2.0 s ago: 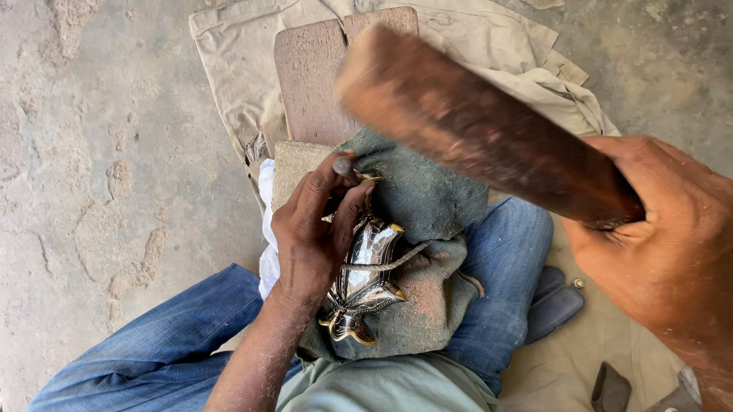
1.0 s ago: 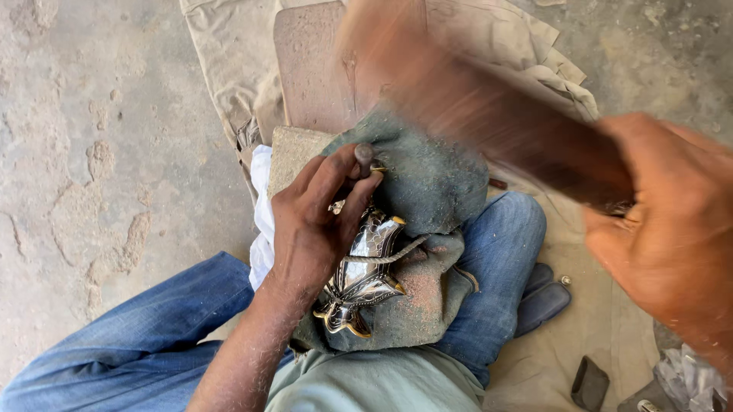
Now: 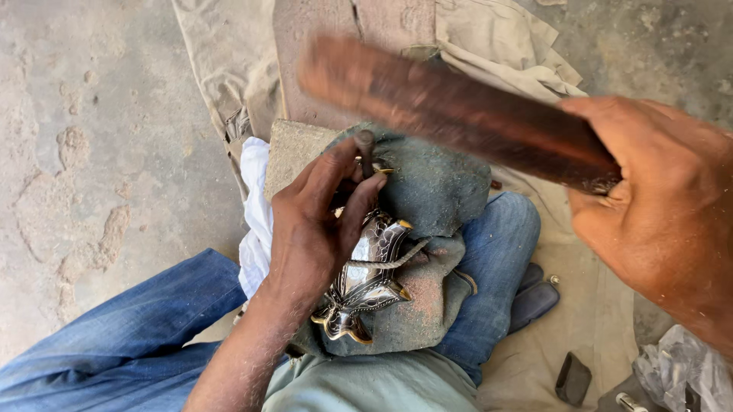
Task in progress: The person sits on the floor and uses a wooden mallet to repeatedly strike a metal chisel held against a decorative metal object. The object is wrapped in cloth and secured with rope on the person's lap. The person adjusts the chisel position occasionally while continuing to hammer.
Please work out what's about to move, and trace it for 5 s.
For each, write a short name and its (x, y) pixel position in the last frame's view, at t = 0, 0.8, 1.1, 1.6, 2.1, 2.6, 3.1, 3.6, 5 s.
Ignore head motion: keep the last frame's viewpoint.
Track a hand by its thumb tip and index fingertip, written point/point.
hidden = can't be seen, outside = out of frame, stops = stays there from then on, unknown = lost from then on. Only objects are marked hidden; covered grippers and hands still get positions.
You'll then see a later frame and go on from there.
wooden mallet stick: (464, 117) (481, 141) (465, 95) (657, 165) (665, 148) (671, 115) (557, 105) (521, 145) (513, 100)
metal chisel: (365, 154) (379, 166) (374, 165) (395, 168) (402, 167) (400, 164) (394, 165) (390, 167) (384, 162)
left hand: (384, 185)/(368, 141) (387, 192)/(376, 149) (386, 192)/(376, 155) (392, 200)/(393, 148) (397, 201)/(400, 149) (397, 196)/(402, 145) (395, 194)/(395, 145) (393, 196)/(396, 147) (385, 202)/(380, 155)
right hand: (576, 181)/(575, 127) (570, 177)/(547, 132) (570, 178)/(575, 129) (575, 216)/(597, 174) (580, 198)/(599, 154) (602, 194)/(625, 149) (596, 179)/(600, 135) (600, 184)/(592, 133) (552, 161)/(537, 125)

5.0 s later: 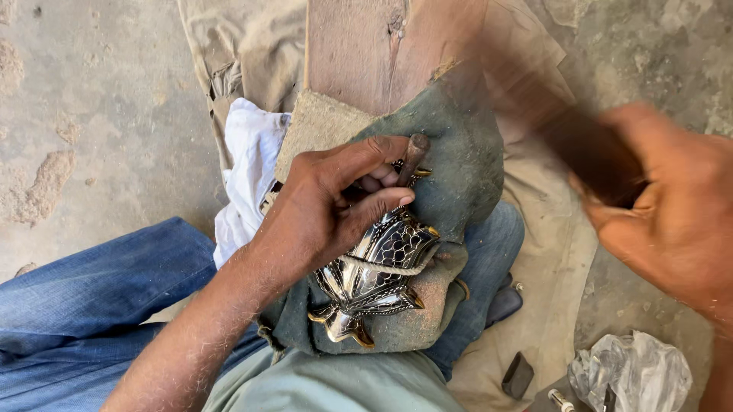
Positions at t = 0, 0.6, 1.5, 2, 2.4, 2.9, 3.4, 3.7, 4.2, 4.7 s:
wooden mallet stick: (544, 114) (662, 86) (580, 205) (614, 259) (540, 256) (541, 297) (490, 283) (492, 288) (672, 311) (722, 295)
metal chisel: (411, 160) (407, 162) (452, 187) (457, 200) (459, 199) (449, 217) (438, 238) (431, 251) (513, 231) (508, 246)
left hand: (405, 203)/(408, 151) (408, 202)/(404, 161) (435, 213)/(471, 172) (436, 198)/(476, 184) (422, 202)/(475, 183) (422, 227)/(420, 198) unknown
right hand: (570, 182)/(565, 144) (590, 187)/(592, 138) (516, 263)/(537, 225) (540, 275)/(549, 264) (471, 304)/(493, 273) (484, 301)/(494, 291) (469, 274)/(472, 271) (473, 284)/(479, 270) (542, 322)/(570, 303) (600, 305)/(620, 295)

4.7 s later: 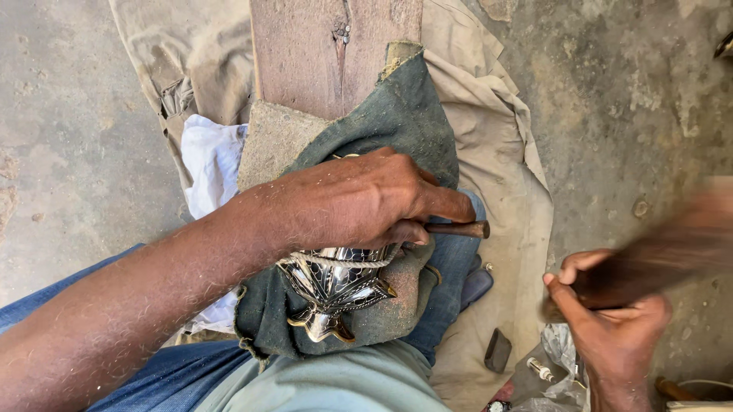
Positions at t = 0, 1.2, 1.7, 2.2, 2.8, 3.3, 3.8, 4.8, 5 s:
wooden mallet stick: (653, 257) (655, 281) (491, 227) (457, 256) (545, 248) (642, 211) (597, 144) (635, 144) (596, 146)
metal chisel: (455, 229) (452, 215) (329, 249) (311, 234) (361, 187) (401, 180) (400, 183) (399, 189) (393, 186)
rope: (341, 263) (341, 263) (341, 263) (357, 328) (364, 299) stops
left hand: (429, 254)/(480, 221) (425, 244)/(474, 200) (306, 277)/(330, 242) (286, 267)/(302, 231) (376, 226)/(360, 191) (397, 218)/(404, 165) (396, 215)/(405, 170) (393, 219)/(401, 175) (391, 216)/(399, 172)
right hand: (554, 280)/(569, 268) (586, 262)/(615, 255) (435, 289)/(442, 269) (397, 323)/(404, 302) (516, 298)/(538, 246) (562, 245)/(578, 219) (574, 238)/(585, 210) (570, 227)/(574, 194) (559, 238)/(562, 206)

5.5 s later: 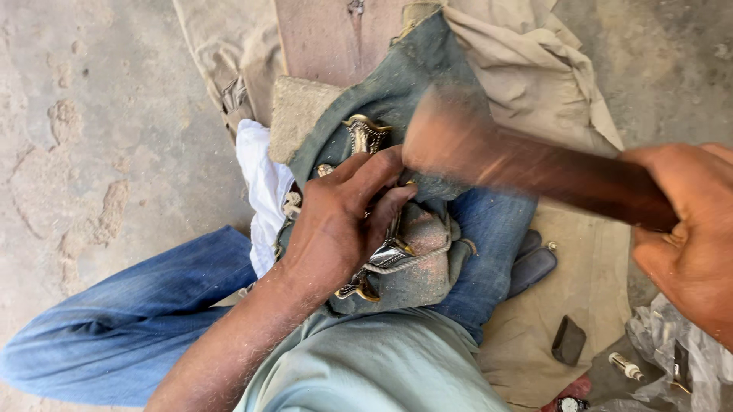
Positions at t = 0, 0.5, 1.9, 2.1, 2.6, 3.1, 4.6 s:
wooden mallet stick: (538, 169) (549, 145) (522, 179) (519, 192) (551, 150) (529, 173) (531, 213)
metal chisel: (404, 176) (406, 174) (400, 186) (396, 197) (396, 189) (399, 190) hidden
left hand: (409, 197)/(408, 156) (407, 202)/(407, 162) (403, 208)/(399, 174) (403, 211)/(401, 175) (403, 213)/(399, 179) (401, 215)/(397, 181) (404, 226)/(411, 193)
right hand: (611, 210)/(612, 161) (615, 211)/(624, 169) (602, 224)/(609, 176) (605, 222)/(606, 177) (607, 225)/(613, 178) (603, 230)/(608, 181) (608, 240)/(609, 202)

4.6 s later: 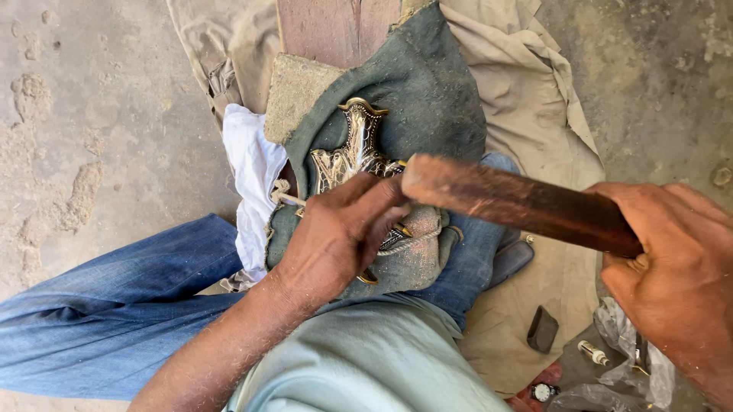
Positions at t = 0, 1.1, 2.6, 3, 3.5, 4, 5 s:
wooden mallet stick: (521, 206) (601, 304) (634, 182) (556, 185) (546, 179) (609, 152) (638, 146)
metal chisel: hidden (402, 193) (418, 188) (417, 195) (416, 193) (417, 196) (407, 195)
left hand: (402, 216)/(409, 183) (407, 222)/(409, 179) (407, 214)/(418, 170) (405, 218)/(420, 175) (405, 218)/(421, 175) (402, 223)/(418, 180) (394, 222)/(405, 179)
right hand: (592, 230)/(593, 194) (452, 263)/(476, 247) (524, 253)/(553, 230) (566, 232)/(573, 205) (561, 228)/(565, 196) stops

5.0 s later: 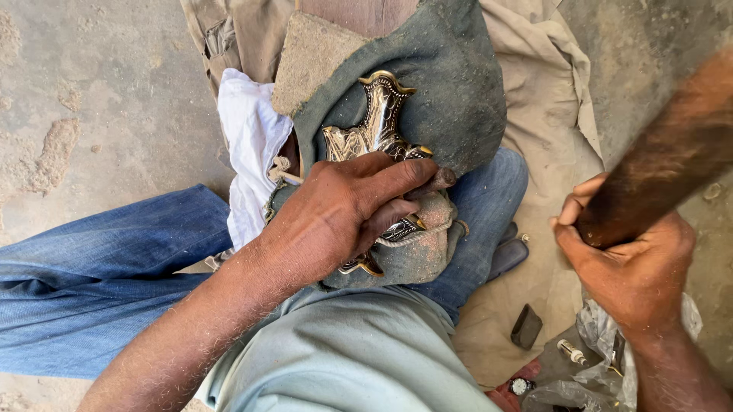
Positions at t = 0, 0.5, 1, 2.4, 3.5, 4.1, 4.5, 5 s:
wooden mallet stick: (664, 158) (535, 191) (662, 151) (632, 167) (548, 149) (479, 123) (546, 176) (537, 176)
metal chisel: (434, 183) (429, 186) (427, 184) (418, 199) hidden (326, 247) (392, 106) (430, 107)
rope: (401, 241) (401, 241) (401, 241) (401, 241) (378, 232) (371, 243) stops
left hand: (416, 211)/(434, 165) (415, 211)/(432, 164) (412, 213)/(429, 166) (401, 222)/(424, 182) (313, 221)/(340, 174) (288, 267)/(314, 232) (385, 155)/(391, 108) (414, 138)/(439, 97)
right hand: (569, 226)/(583, 205) (565, 222)/(581, 204) (568, 220)/(583, 194) (577, 217)/(586, 208) (428, 217)/(439, 208) (420, 208)/(434, 197) (453, 231)/(473, 213) (474, 225)/(495, 208)

